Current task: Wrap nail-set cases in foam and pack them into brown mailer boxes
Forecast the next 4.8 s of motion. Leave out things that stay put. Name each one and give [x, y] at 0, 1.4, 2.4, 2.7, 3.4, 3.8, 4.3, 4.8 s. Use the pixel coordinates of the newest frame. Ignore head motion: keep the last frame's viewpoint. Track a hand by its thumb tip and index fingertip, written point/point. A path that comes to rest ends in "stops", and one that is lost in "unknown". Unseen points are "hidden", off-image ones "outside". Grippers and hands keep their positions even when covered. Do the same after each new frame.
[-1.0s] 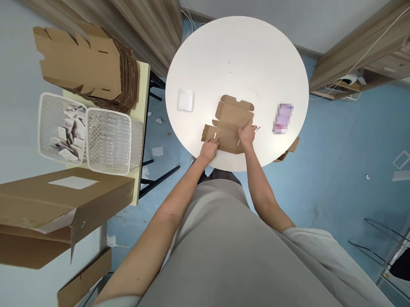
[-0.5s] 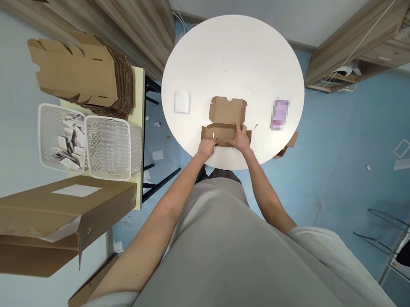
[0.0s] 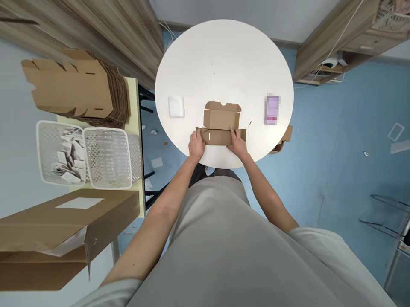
white foam-wrapped case: [176, 107] [176, 107] [176, 107] [176, 107] [176, 107] [176, 107] [178, 106] [194, 132]
left hand: [203, 142]/[204, 131] [208, 139]/[206, 139] [207, 141]/[207, 138] [207, 141]/[208, 139] [208, 141]/[208, 139] [187, 119]/[177, 118] [183, 111]/[168, 107] [191, 133]/[187, 126]
right hand: [228, 146]/[230, 126] [223, 148]/[227, 127] [235, 143]/[233, 143] [231, 138]/[231, 139] [235, 139]/[233, 140] [238, 145]/[240, 148] [241, 165]/[242, 166] [227, 149]/[230, 146]

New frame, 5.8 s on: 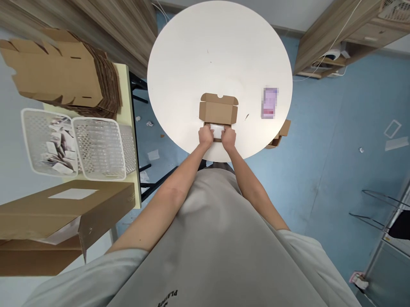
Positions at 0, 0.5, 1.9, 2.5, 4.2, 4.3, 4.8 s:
brown cardboard mailer box: [218, 116] [217, 118] [216, 139] [217, 127] [216, 134] stops
left hand: [211, 130]/[214, 131] [199, 113]/[192, 108] [204, 142]/[206, 136] [205, 132]/[208, 128] [205, 145]/[209, 139] [205, 145]/[209, 139] [203, 141]/[206, 138]
right hand: [226, 131]/[221, 132] [235, 114]/[238, 112] [228, 142]/[227, 133] [228, 134]/[226, 127] [225, 144]/[222, 141] [226, 144]/[223, 141] [227, 141]/[226, 136]

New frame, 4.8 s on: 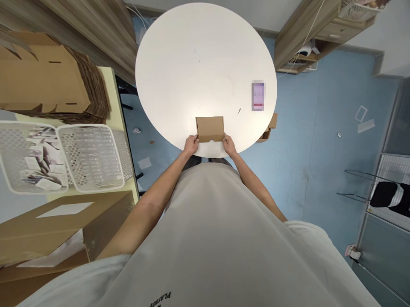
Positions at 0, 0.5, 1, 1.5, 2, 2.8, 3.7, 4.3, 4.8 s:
brown cardboard mailer box: [210, 129] [211, 136] [211, 136] [211, 139] [210, 139] [218, 146] [271, 146] [283, 122] [270, 120]
left hand: [199, 139]/[202, 136] [197, 132]/[196, 143] [199, 134]/[196, 143] [198, 141]/[196, 145] [199, 142]/[195, 137] [207, 145]/[204, 148] [264, 156]/[263, 158] [284, 129]/[284, 131] [272, 126]/[272, 126]
right hand: [222, 136]/[221, 132] [226, 131]/[228, 144] [225, 135]/[226, 144] [225, 142]/[223, 143] [224, 143]/[224, 145] [229, 147]/[231, 151] [284, 146]/[279, 145] [289, 115]/[285, 116] [273, 115]/[271, 114]

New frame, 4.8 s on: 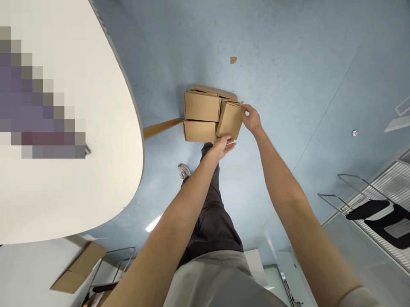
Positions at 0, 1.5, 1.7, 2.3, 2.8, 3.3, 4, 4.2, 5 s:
left hand: [231, 136]/[231, 136] outside outside outside outside outside outside unknown
right hand: [239, 110]/[239, 105] outside unknown

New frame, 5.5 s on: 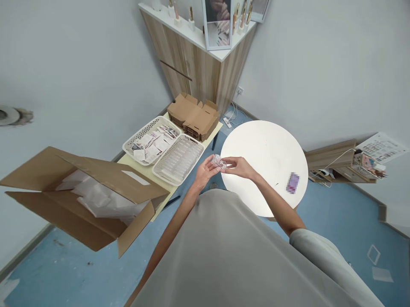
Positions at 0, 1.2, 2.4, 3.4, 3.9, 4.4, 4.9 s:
clear plastic hinged case: [218, 163] [223, 161] [235, 162] [234, 168] stops
white card of pink press-on nails: hidden hidden hidden hidden hidden [162, 146] [180, 149]
left hand: [220, 168]/[215, 156] [216, 182]/[221, 159] [222, 172]/[220, 155] [197, 167]/[192, 153] [182, 170]/[173, 157] [180, 178]/[162, 166] [174, 168]/[162, 159]
right hand: [220, 173]/[219, 162] [233, 144]/[230, 153] [236, 162]/[236, 164] [218, 150]/[221, 151] [169, 148]/[170, 142] [164, 152]/[164, 143] unknown

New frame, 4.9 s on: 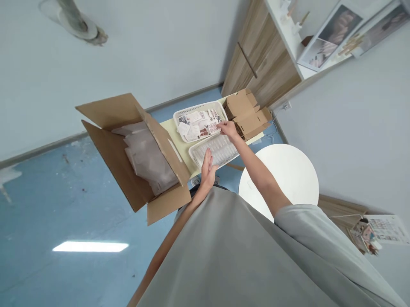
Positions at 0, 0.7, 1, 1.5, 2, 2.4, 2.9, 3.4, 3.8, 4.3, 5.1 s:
white card of pink press-on nails: [222, 142] [260, 169] [267, 174] [266, 172] [259, 167] [259, 169] [260, 172] [260, 175] [254, 170] [258, 171] [257, 172]
left hand: [218, 162]/[208, 146] [257, 169]/[253, 170] [266, 175]/[260, 174] [264, 173]/[258, 171] [258, 168]/[252, 168] [257, 172]/[251, 170] [259, 177]/[253, 175] [259, 180]/[253, 178] [255, 175]/[250, 174] [258, 182]/[255, 175] [253, 172]/[247, 171]

